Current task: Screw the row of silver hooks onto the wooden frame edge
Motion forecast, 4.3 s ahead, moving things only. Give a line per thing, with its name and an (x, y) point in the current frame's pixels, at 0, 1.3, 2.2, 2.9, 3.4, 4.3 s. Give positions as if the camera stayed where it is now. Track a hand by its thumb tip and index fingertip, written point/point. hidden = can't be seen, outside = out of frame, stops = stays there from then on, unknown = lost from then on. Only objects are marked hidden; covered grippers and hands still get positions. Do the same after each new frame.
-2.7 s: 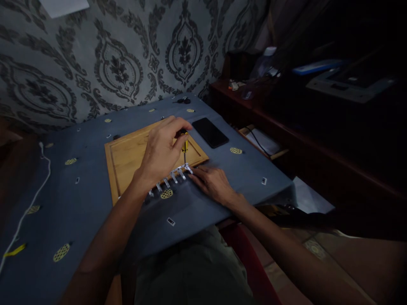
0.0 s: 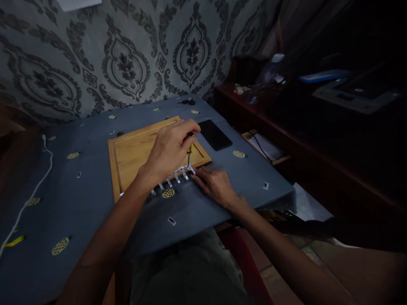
left hand: (191, 137)/(200, 136) (190, 136)/(196, 137) (193, 137)/(194, 141) (207, 108)/(211, 131) (210, 117)/(206, 135) (199, 110)/(204, 125)

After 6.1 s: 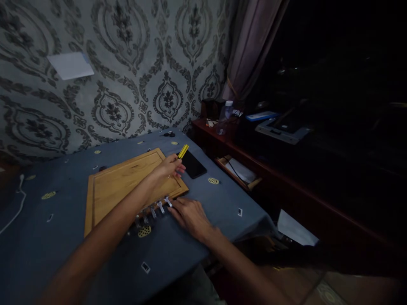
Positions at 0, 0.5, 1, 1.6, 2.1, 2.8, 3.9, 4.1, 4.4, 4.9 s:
yellow and black screwdriver: (181, 156) (185, 156) (160, 155) (156, 169) (162, 175) (163, 177) (160, 182) (159, 181) (160, 182) (175, 156)
left hand: (182, 160)/(181, 162) (189, 159)/(185, 161) (168, 147)/(168, 153) (161, 166)/(158, 167) (166, 174)/(161, 176) (166, 176)/(160, 178) (162, 182)/(160, 181) (162, 183)/(160, 180) (162, 184)/(162, 177) (178, 159)/(179, 159)

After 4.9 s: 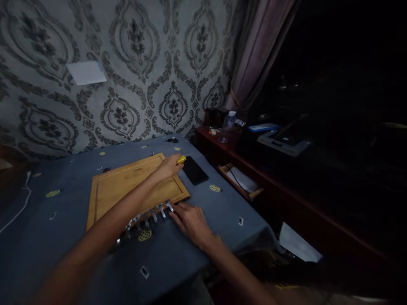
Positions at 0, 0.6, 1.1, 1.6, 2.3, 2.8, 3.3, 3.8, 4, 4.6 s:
yellow and black screwdriver: (179, 161) (193, 174) (188, 164) (160, 171) (157, 186) (160, 186) stops
left hand: (181, 164)/(182, 165) (198, 180)/(195, 170) (193, 170)/(190, 164) (169, 158)/(164, 165) (163, 178)/(159, 179) (165, 180)/(161, 181) (165, 181)/(164, 181) (163, 183)/(166, 175) (165, 183)/(169, 176) (167, 184)/(170, 179)

